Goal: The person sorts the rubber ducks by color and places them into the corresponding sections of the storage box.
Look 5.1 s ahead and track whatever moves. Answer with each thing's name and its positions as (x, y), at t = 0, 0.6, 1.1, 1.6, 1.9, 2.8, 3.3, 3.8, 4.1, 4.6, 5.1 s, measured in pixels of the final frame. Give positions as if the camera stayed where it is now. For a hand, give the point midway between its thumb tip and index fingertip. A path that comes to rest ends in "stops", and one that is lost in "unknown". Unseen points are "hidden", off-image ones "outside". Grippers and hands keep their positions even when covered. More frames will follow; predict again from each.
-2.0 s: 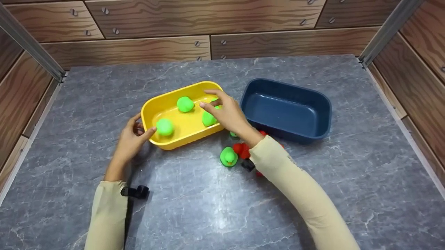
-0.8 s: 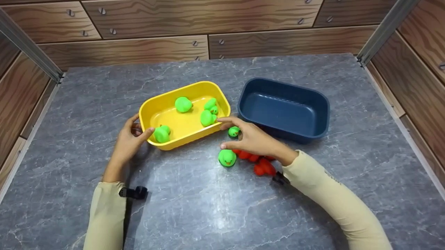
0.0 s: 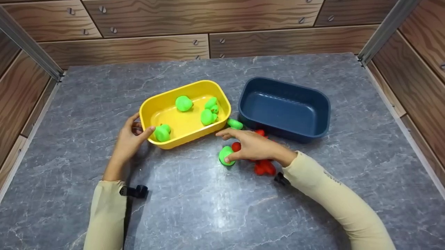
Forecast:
green rubber duck: (227, 156) (227, 156) (226, 156) (226, 156) (224, 155) (222, 140) (221, 137) (215, 126) (211, 117) (208, 104) (200, 106)
right hand: (227, 150) (227, 156) (229, 158) (229, 159) (228, 157) (227, 142) (225, 139) (221, 129) (217, 117) (216, 106) (208, 108)

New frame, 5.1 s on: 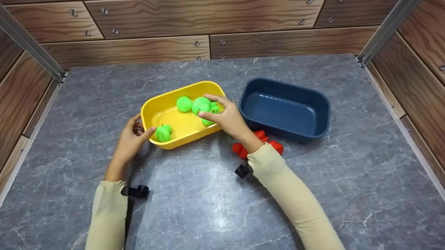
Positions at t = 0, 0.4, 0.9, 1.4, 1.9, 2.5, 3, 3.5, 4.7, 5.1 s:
green rubber duck: (202, 107) (197, 108) (196, 108) (172, 129) stops
right hand: (209, 108) (205, 109) (204, 110) (204, 112) (216, 114) (229, 119) (235, 126) (237, 132) (243, 131) (241, 131)

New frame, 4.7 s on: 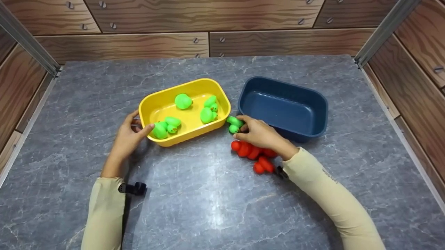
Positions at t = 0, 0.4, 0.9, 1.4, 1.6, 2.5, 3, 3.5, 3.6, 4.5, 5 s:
green rubber duck: (234, 124) (234, 124) (233, 125) (230, 136) (229, 136) (229, 130) (224, 114) (212, 107) (211, 106) (201, 106) (181, 113)
right hand: (241, 130) (240, 129) (238, 130) (238, 138) (238, 138) (238, 132) (235, 117) (224, 110) (223, 110) (214, 110) (215, 113)

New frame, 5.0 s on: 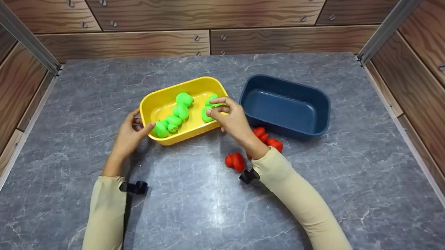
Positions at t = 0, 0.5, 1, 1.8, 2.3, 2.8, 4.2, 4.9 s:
left hand: (157, 119) (157, 119) (152, 117) (168, 116) (180, 122) (205, 136) (237, 149) (241, 158)
right hand: (216, 111) (227, 109) (252, 103) (295, 94) (310, 92) (322, 93) (331, 101) (326, 105)

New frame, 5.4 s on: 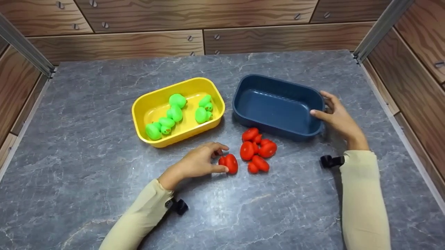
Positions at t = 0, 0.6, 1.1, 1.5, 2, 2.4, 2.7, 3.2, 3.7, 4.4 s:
red rubber duck: (229, 163) (229, 164) (229, 166) (232, 160) (241, 149) (248, 135) (253, 121) (261, 101) (260, 93) (246, 104)
left hand: (235, 162) (233, 166) (233, 167) (236, 161) (242, 149) (249, 137) (254, 124) (261, 105) (261, 98) (262, 102)

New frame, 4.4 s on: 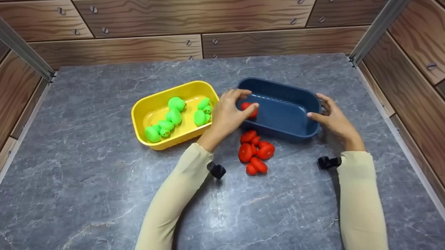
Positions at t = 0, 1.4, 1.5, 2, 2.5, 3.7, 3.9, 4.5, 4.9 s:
red rubber duck: (257, 166) (257, 166) (257, 166) (257, 165) (257, 166) (271, 146) (278, 135) (280, 112) (280, 108)
left hand: (260, 104) (260, 166) (260, 167) (263, 170) (259, 170) (274, 150) (280, 141) (284, 119) (284, 115)

